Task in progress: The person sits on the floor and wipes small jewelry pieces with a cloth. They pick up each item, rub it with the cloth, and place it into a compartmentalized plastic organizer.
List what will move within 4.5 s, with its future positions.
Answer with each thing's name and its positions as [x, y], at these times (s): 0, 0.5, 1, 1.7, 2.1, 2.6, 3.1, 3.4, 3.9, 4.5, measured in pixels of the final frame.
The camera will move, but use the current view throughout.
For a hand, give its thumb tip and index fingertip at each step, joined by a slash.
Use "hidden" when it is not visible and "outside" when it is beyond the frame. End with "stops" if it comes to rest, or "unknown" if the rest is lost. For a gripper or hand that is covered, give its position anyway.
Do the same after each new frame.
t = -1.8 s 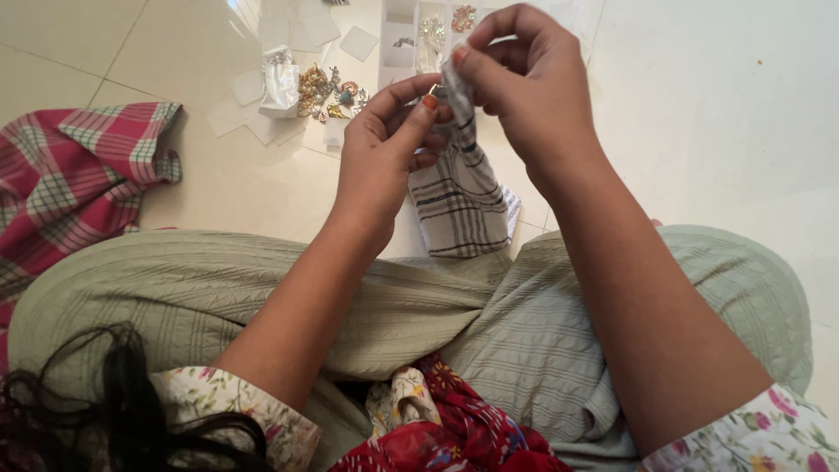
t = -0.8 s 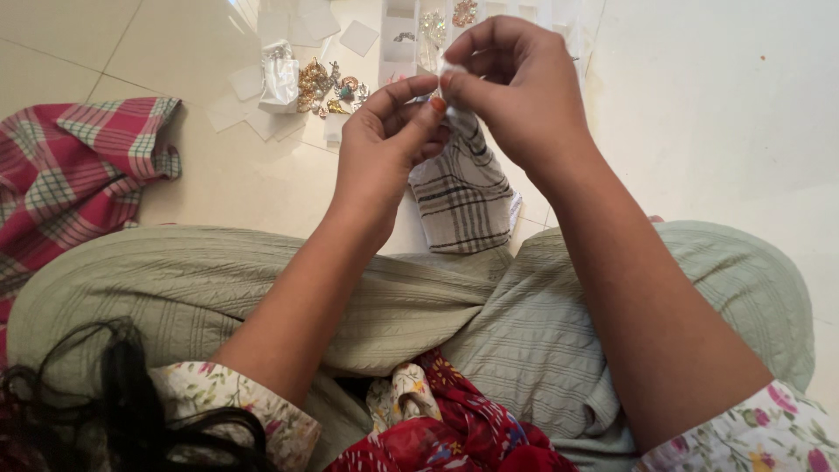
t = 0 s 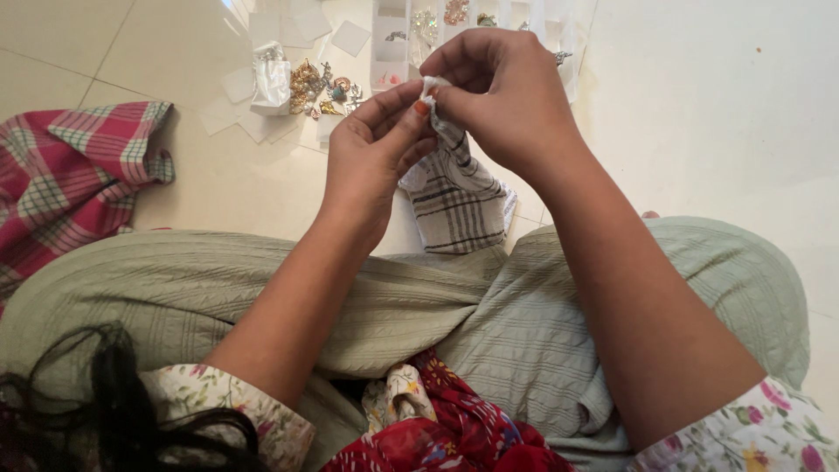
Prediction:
left hand: [420, 108]/[424, 89] [426, 107]/[429, 85] [428, 119]/[432, 103] [421, 123]/[420, 109] [417, 103]/[419, 91] [421, 101]/[423, 91] [414, 99]/[417, 85] [416, 95]/[413, 85] [413, 95]/[412, 90] [424, 99]/[422, 84]
right hand: [438, 93]/[437, 76] [442, 90]/[440, 68] [440, 96]/[442, 78] [432, 110]/[438, 108] [434, 88]/[442, 82] [438, 81]/[439, 68] [450, 64]/[461, 47] [425, 72]/[433, 66] [429, 82]/[425, 82] [452, 61]/[454, 57]

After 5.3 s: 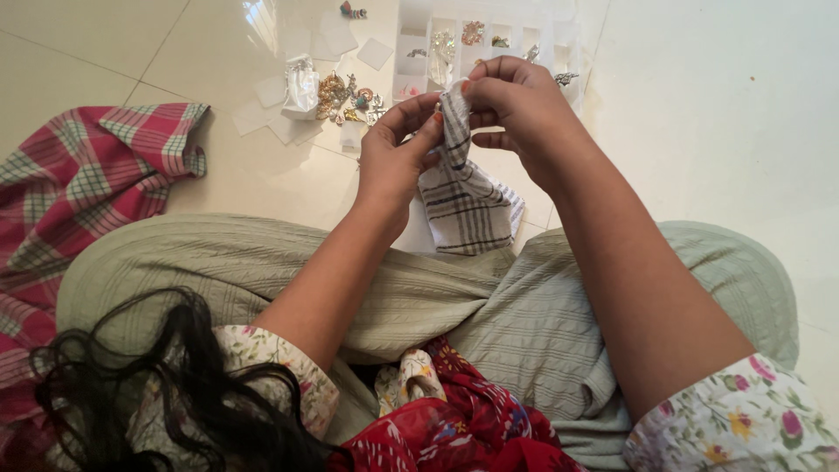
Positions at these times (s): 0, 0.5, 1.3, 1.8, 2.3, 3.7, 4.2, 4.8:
left hand: [440, 118]/[441, 102] [445, 121]/[446, 105] [436, 108]/[438, 98] [430, 105]/[434, 99] [427, 99]/[434, 98] [429, 107]/[438, 106] [428, 103]/[429, 92] [446, 111]/[443, 98]
right hand: [463, 85]/[469, 86] [455, 100]/[459, 77] [451, 93]/[466, 82] [444, 114]/[450, 85] [450, 108]/[443, 105] [452, 104]/[444, 96] [465, 82]/[469, 76] [461, 75]/[458, 68]

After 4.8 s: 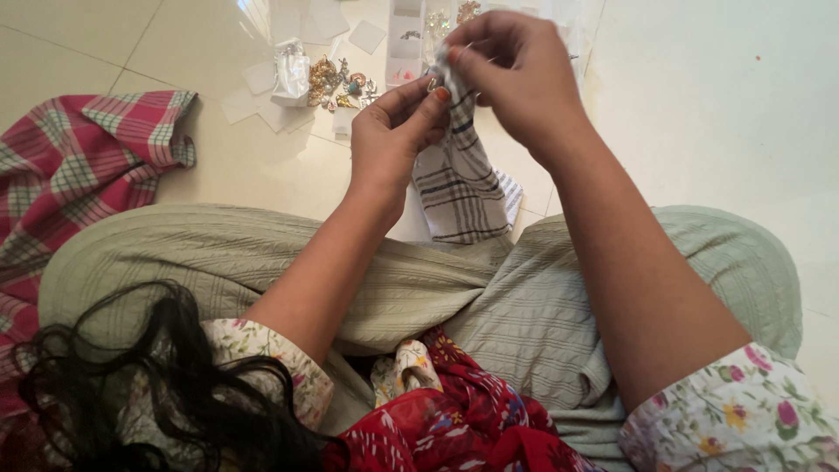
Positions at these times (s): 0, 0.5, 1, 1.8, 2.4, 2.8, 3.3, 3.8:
left hand: [441, 95]/[438, 82] [442, 93]/[443, 82] [446, 99]/[443, 77] [441, 94]/[443, 79] [443, 94]/[441, 79] [432, 85]/[434, 82] [426, 86]/[428, 83] [429, 79]/[430, 73]
right hand: [455, 57]/[453, 49] [451, 73]/[457, 62] [456, 67]/[460, 58] [446, 71]/[455, 54] [453, 62]/[461, 46] [446, 79]/[447, 71] [435, 99]/[438, 82] [452, 84]/[445, 79]

